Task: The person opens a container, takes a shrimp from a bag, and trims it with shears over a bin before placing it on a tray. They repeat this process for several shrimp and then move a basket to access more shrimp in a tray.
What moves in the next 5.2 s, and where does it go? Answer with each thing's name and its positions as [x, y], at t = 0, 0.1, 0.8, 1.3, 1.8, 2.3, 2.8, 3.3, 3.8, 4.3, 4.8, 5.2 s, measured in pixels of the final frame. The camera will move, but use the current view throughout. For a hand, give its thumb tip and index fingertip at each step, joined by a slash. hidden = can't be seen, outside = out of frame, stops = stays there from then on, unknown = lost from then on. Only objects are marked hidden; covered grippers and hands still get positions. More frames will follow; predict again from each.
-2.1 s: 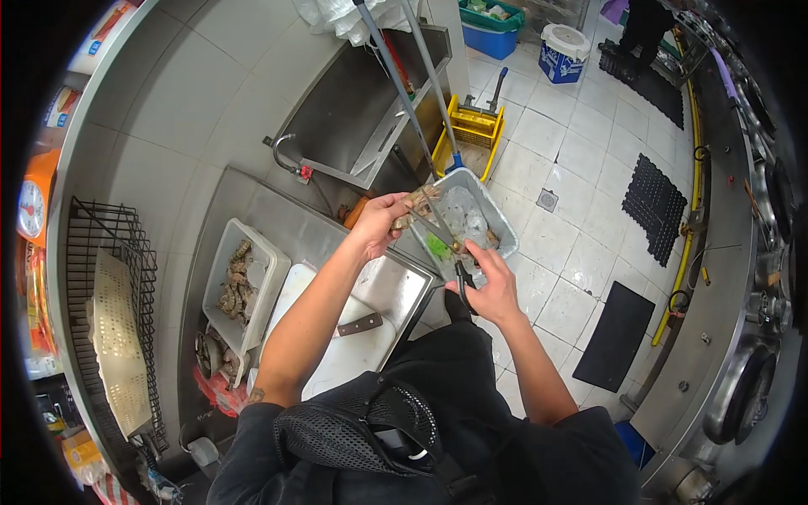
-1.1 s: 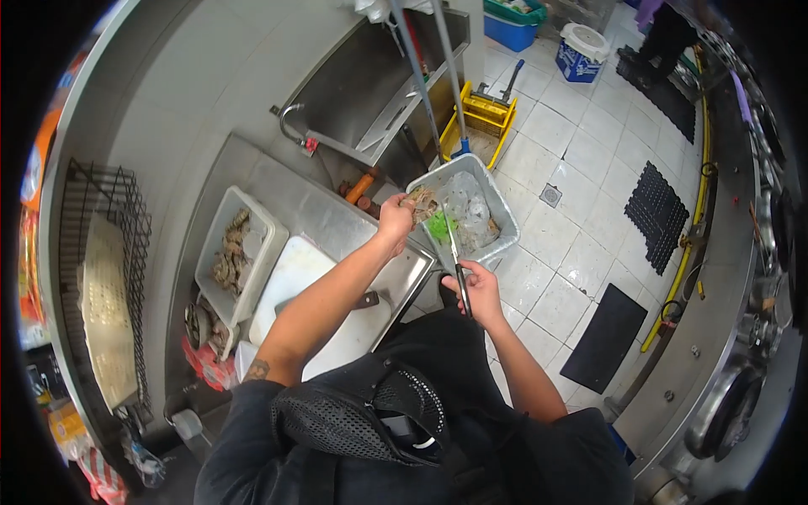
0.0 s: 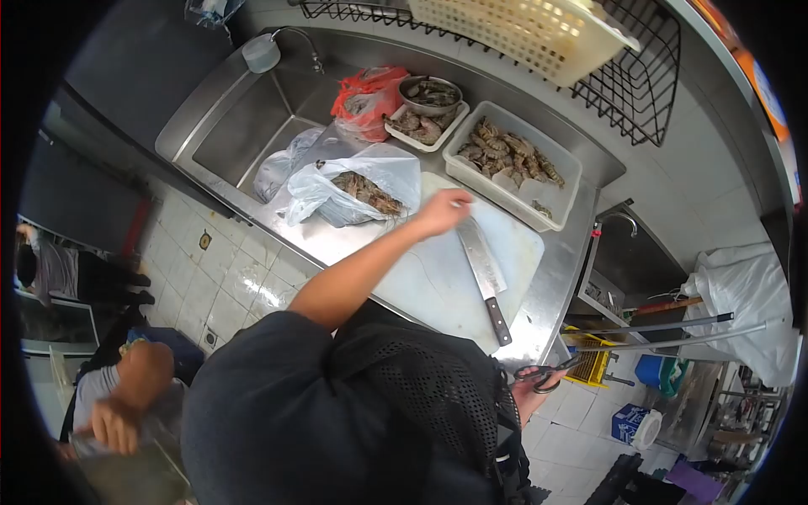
black-handled kitchen shears: [550, 372] [545, 365] [536, 347] [537, 357] [537, 348] [524, 359] [534, 366] [541, 371] [553, 388] [505, 313] [415, 242] [474, 219]
raw striped shrimp: hidden hidden [380, 200] [438, 252] [443, 276] [447, 281] [456, 269] [554, 253] [567, 245] [418, 158] [388, 121] [411, 78]
left hand: [468, 208]/[471, 201] [405, 187]/[406, 181] [376, 187]/[373, 184] [404, 236]/[396, 230] [428, 279]/[434, 278] [437, 281]/[448, 286] [446, 275]/[463, 275] [573, 245]/[583, 252] [576, 222]/[571, 222] [411, 164]/[413, 159] [377, 126]/[385, 120] [385, 84]/[401, 75]
right hand: [563, 372]/[553, 361] [562, 368]/[550, 357] [551, 355]/[538, 344] [551, 366]/[533, 354] [548, 358]/[532, 345] [538, 367]/[522, 355] [542, 373]/[529, 362] [549, 380]/[537, 370] [555, 395]/[542, 389] [523, 338]/[489, 315] [457, 251]/[391, 244] [495, 243]/[456, 215]

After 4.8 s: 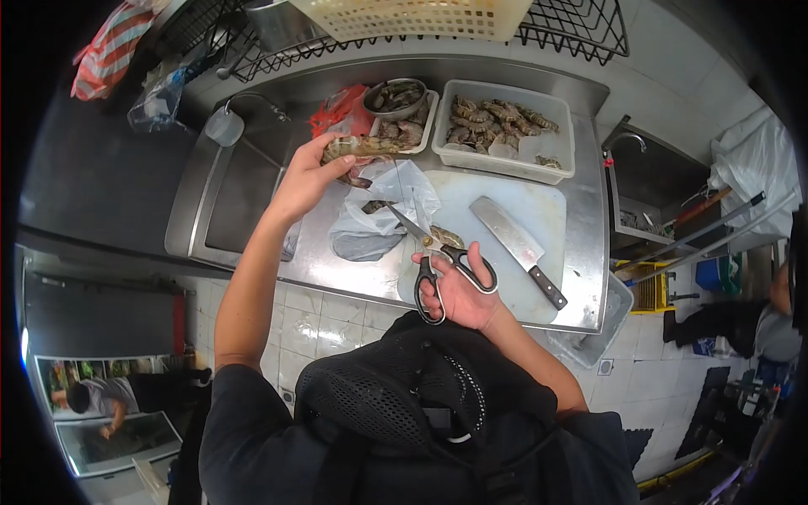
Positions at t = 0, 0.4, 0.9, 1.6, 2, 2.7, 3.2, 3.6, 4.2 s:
black-handled kitchen shears: [436, 247] [481, 205] [588, 326] [644, 372] [638, 368] [639, 364] [639, 364] [614, 363] [633, 343]
raw striped shrimp: [360, 148] [357, 101] [579, 202] [660, 316] [657, 318] [663, 310] [660, 311] [636, 307] [568, 151]
left hand: [352, 157]/[357, 147] [335, 120]/[348, 103] [576, 211]/[578, 203] [657, 316]/[660, 314] [655, 317]/[657, 318] [664, 302]/[665, 311] [661, 307]/[660, 317] [638, 303]/[639, 309] [561, 140]/[565, 144]
right hand: [479, 241]/[415, 258] [509, 221]/[463, 208] [615, 357]/[571, 317] [648, 389]/[633, 364] [637, 367]/[632, 361] [621, 367]/[645, 369] [624, 368]/[646, 369] [613, 361]/[612, 358] [639, 348]/[626, 341]

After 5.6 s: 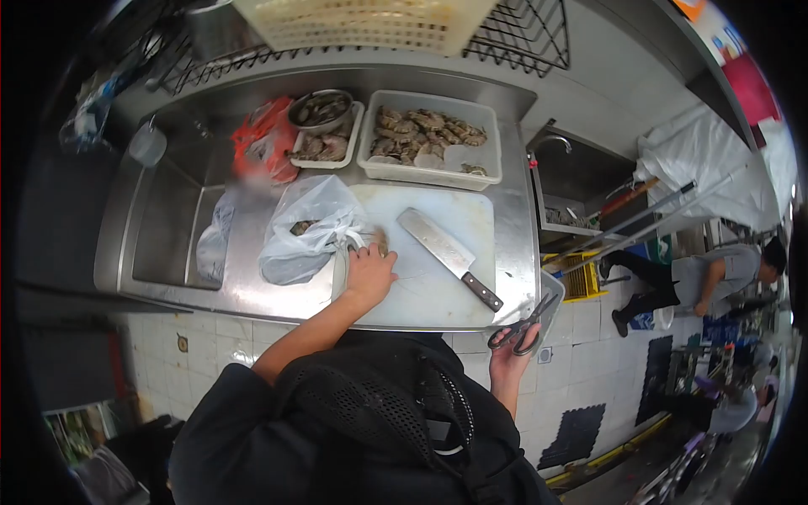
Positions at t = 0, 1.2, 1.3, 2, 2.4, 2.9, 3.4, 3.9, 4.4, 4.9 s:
black-handled kitchen shears: [528, 324] [606, 354] [601, 360] [603, 361] [588, 356] [590, 351] [580, 343] [565, 346] [544, 305] [490, 296]
raw striped shrimp: [377, 241] [622, 311] [619, 316] [604, 315] [598, 318] [598, 293] [586, 293] [539, 271] [441, 141] hidden
left hand: [393, 272]/[389, 257] [621, 316]/[621, 308] [618, 323]/[617, 315] [602, 319]/[603, 310] [597, 319]/[599, 312] [604, 283]/[602, 287] [593, 285]/[592, 288] [544, 266]/[545, 266] [431, 135]/[434, 133] [312, 244]/[313, 235]
right hand: [541, 326]/[523, 326] [610, 380]/[598, 345] [605, 377]/[596, 348] [607, 372]/[593, 355] [588, 357]/[581, 350] [574, 359]/[597, 353] [566, 350]/[585, 345] [568, 346]/[556, 351] [549, 304]/[539, 307] [488, 301]/[484, 307]

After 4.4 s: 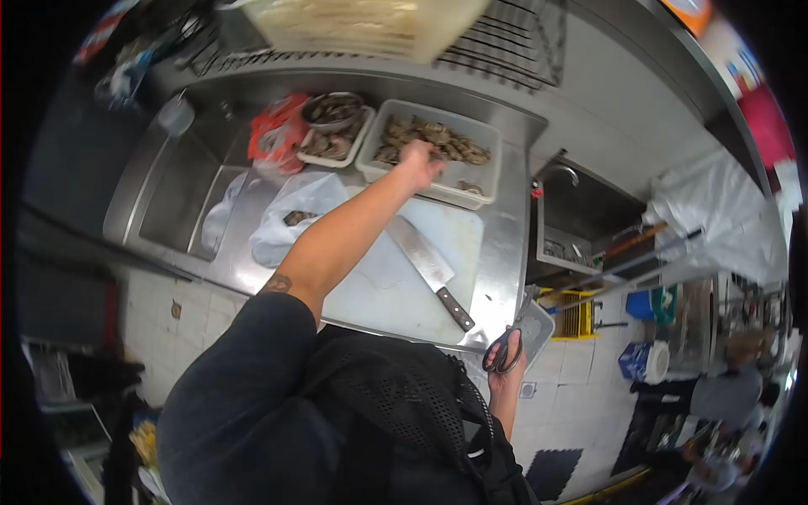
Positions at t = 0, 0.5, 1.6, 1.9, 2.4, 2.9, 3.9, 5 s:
black-handled kitchen shears: [513, 332] [455, 312] [463, 337] [463, 330] [460, 329] [464, 334] [469, 348] [562, 399]
raw striped shrimp: hidden hidden hidden hidden hidden hidden [320, 213] [586, 359]
left hand: [426, 146]/[431, 145] [296, 233]/[298, 224] [310, 201]/[316, 199] [312, 202]/[322, 198] [313, 206]/[321, 200] [324, 198]/[325, 197] [308, 210]/[318, 208] [584, 359]/[590, 357]
right hand: [517, 331]/[508, 333] [451, 316]/[448, 323] [455, 343]/[454, 344] [454, 338]/[452, 339] [452, 337]/[450, 337] [456, 341]/[454, 340] [463, 351]/[459, 352] [567, 414]/[558, 387]

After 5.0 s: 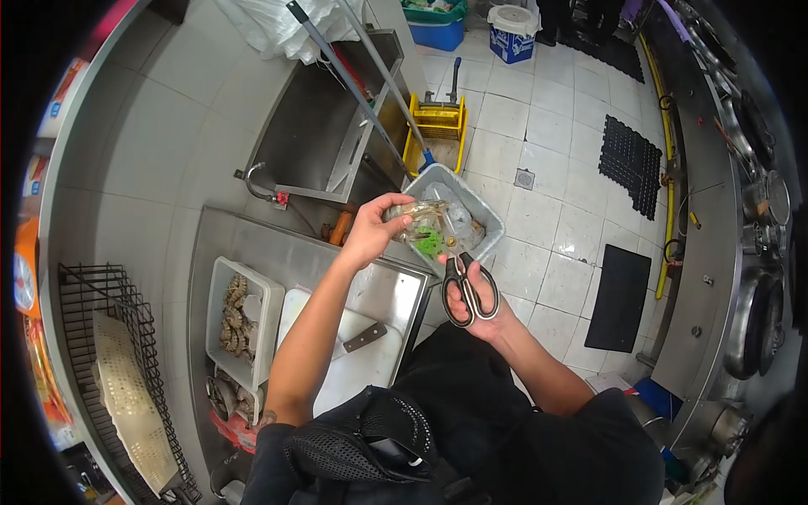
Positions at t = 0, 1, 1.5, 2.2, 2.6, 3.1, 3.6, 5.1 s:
black-handled kitchen shears: [457, 263] [467, 245] [415, 273] [458, 269] [461, 269] [457, 271] [459, 263] [333, 388]
raw striped shrimp: [414, 212] [371, 233] [334, 254] [404, 224] [405, 235] [405, 238] [372, 276] hidden
left hand: [412, 219]/[414, 204] [366, 247]/[363, 226] [337, 267]/[329, 249] [402, 235]/[402, 218] [401, 242]/[403, 228] [406, 246]/[406, 233] [373, 283]/[366, 270] [253, 344]/[249, 341]
right hand: [479, 261]/[443, 262] [456, 254]/[458, 254] [412, 298]/[408, 260] [457, 300]/[461, 255] [462, 297]/[466, 251] [458, 300]/[460, 261] [452, 273]/[453, 273] [241, 325]/[230, 316]

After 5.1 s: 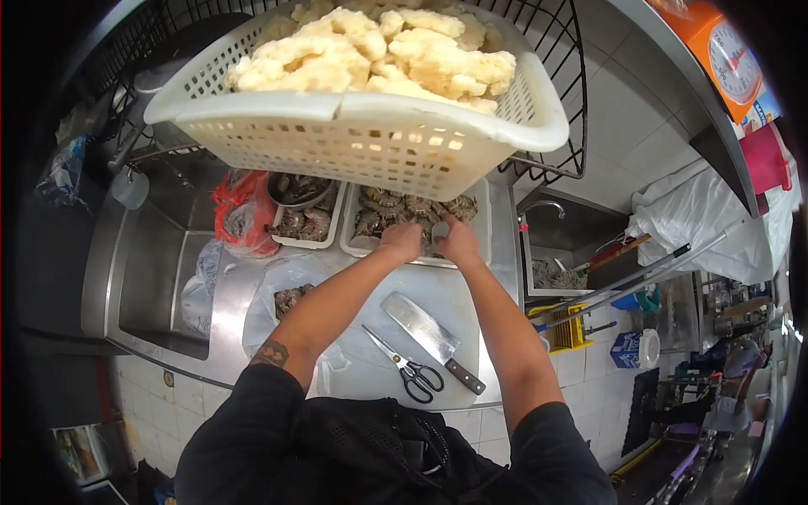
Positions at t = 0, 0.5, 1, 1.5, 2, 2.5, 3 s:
left hand: [419, 250]/[415, 239] [423, 247]/[414, 231] [366, 203]/[347, 190] [370, 208]/[354, 194] stops
right hand: [442, 234]/[448, 216] [437, 239]/[444, 220] [459, 189]/[469, 177] [420, 229]/[420, 224] [426, 236]/[425, 226] [424, 234]/[425, 220] [436, 239]/[431, 229]

